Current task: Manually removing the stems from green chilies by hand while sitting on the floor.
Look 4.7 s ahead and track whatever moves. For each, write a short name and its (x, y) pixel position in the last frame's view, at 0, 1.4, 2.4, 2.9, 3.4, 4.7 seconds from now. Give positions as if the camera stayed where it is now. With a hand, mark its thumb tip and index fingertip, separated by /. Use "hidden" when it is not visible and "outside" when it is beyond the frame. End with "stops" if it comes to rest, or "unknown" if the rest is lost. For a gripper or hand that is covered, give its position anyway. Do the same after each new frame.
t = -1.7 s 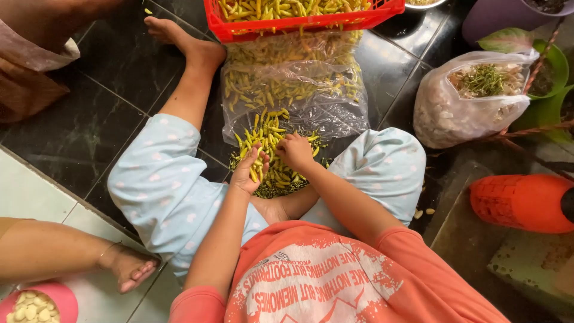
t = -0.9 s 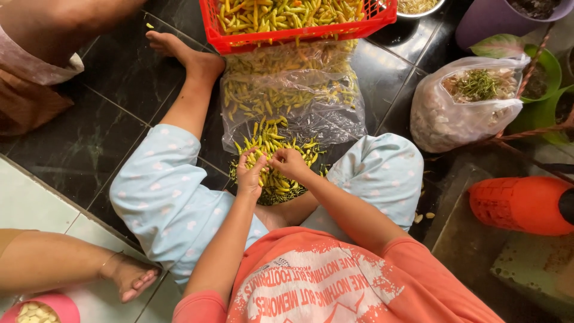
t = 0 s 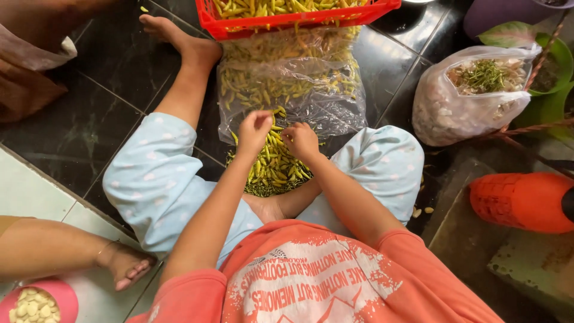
handful of green chilies: hidden (247, 154) (263, 156) (264, 153) (252, 160) (256, 152)
left hand: (273, 118)/(271, 113) (242, 138)/(248, 144) (267, 149)/(266, 143) (277, 153)/(277, 147) (250, 147)/(252, 146) (266, 150)/(264, 145)
right hand: (283, 138)/(282, 135) (265, 154)/(267, 152) (281, 148)/(279, 146) (279, 143)/(280, 148) (274, 158)/(279, 154) (273, 150)/(276, 145)

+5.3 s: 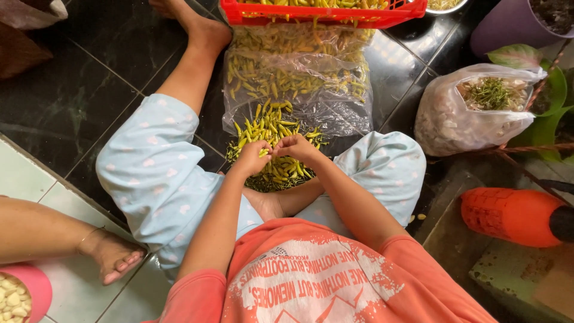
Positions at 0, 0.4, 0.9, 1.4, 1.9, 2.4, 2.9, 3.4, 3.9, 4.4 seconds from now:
left hand: (270, 157)/(271, 152) (269, 149)/(270, 145) (264, 136)/(263, 134) (266, 138)/(268, 136) (257, 133)/(255, 135) (276, 145)/(272, 141) (282, 148)/(280, 144) (256, 137)/(259, 135) (280, 142)/(277, 141) (266, 134)/(270, 131)
right hand: (273, 152)/(272, 151) (276, 148)/(282, 150) (275, 138)/(275, 133) (275, 145)/(283, 150) (281, 159)/(280, 156) (278, 146)/(280, 142) (282, 139)/(281, 147) (277, 149)/(279, 149) (277, 137)/(280, 137) (284, 139)/(290, 136)

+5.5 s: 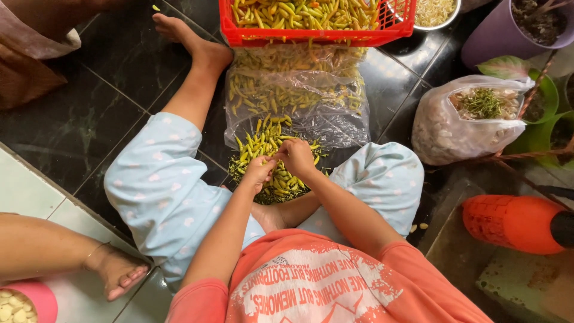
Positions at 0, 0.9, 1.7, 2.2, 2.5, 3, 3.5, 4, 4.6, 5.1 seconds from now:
pile of green chilies: (275, 163) (275, 163) (275, 163) (275, 163) (275, 163) (275, 163) (261, 161) (272, 164) (266, 159) (266, 159)
handful of green chilies: (268, 167) (265, 163) (269, 164) (269, 158) (271, 159) (259, 150) (246, 132) (242, 141) hidden hidden
left hand: (276, 161)/(276, 160) (271, 155)/(269, 152) (277, 155)/(277, 151) (276, 148)/(273, 145) (286, 160)/(283, 154) (271, 148)/(270, 141) (248, 122)/(244, 120) (240, 131)/(237, 128) (290, 22)/(292, 23) (280, 119)/(259, 107)
right hand: (274, 153)/(278, 154) (274, 160)/(274, 164) (285, 143)/(289, 140) (279, 146)/(281, 138) (283, 149)/(288, 153) (312, 167)/(317, 146) (281, 169)/(283, 153) (298, 192)/(307, 188) (326, 126)/(327, 124) (337, 117)/(337, 115)

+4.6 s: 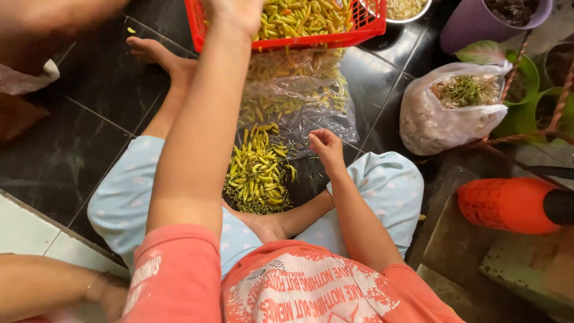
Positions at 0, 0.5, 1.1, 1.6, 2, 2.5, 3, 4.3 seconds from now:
handful of green chilies: hidden hidden (276, 152) (269, 163) (271, 169) (268, 168) (259, 181) (232, 176)
left hand: (258, 39)/(261, 39) (265, 131)/(243, 122) (280, 153)/(282, 149) (273, 166)/(268, 158) (278, 170)/(271, 167) (273, 170)/(270, 164) (262, 182)/(257, 176) (227, 169)/(225, 168)
right hand: (310, 135)/(311, 133) (320, 125)/(320, 123) (291, 142)/(292, 137) (277, 161)/(278, 150) (275, 156)/(278, 152) (274, 158)/(280, 164) (276, 157)/(275, 153) (253, 160)/(250, 150)

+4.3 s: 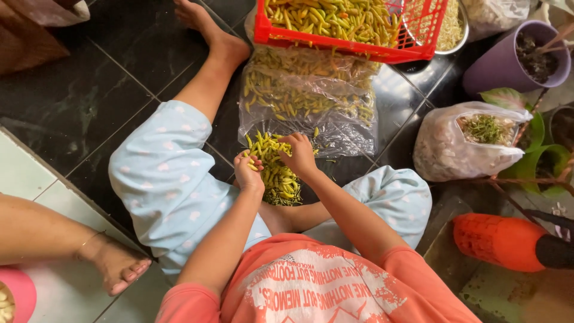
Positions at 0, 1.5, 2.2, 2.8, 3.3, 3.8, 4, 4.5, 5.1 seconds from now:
pile of green chilies: (274, 167) (274, 167) (274, 167) (274, 167) (286, 170) (295, 159) stops
handful of green chilies: (252, 162) (277, 186) (273, 175) (273, 178) (258, 179) (272, 178) (275, 176) (271, 177) (275, 187)
left hand: (248, 154)/(246, 152) (287, 183)/(289, 178) (282, 173)/(282, 172) (277, 172)/(282, 171) (259, 172)/(259, 171) (283, 172)/(281, 169) (288, 173)/(285, 166) (287, 176)/(282, 171) (282, 176)/(280, 175)
right hand: (280, 150)/(279, 140) (300, 154)/(301, 146) (283, 176)/(284, 173) (279, 157)/(277, 150) (281, 157)/(275, 150) (306, 157)/(306, 152) (293, 167)/(292, 158) (287, 172)/(289, 171) (306, 155)/(313, 157)

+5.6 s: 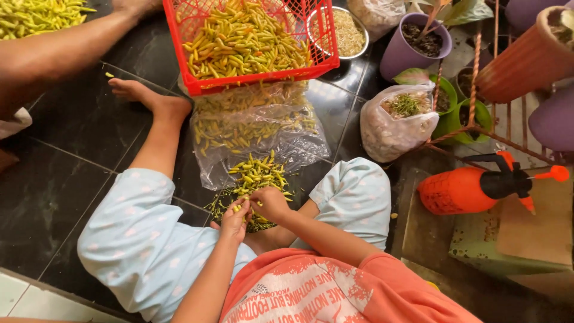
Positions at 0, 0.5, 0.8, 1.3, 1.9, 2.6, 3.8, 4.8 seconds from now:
handful of green chilies: (238, 208) (245, 211) (250, 211) (242, 213) (242, 206) (226, 204) (214, 208) (237, 208)
left hand: (249, 200)/(246, 198) (258, 208)/(253, 204) (266, 209)/(262, 205) (243, 198)/(241, 199) (256, 201)/(251, 199) (221, 191)/(226, 188) (204, 196)/(211, 195) (245, 194)/(241, 195)
right hand: (250, 201)/(249, 200) (253, 203)/(255, 201) (259, 203)/(262, 208) (267, 175)/(266, 171) (249, 195)/(254, 196) (258, 196)/(260, 191) (254, 224)/(241, 227) (253, 190)/(254, 185)

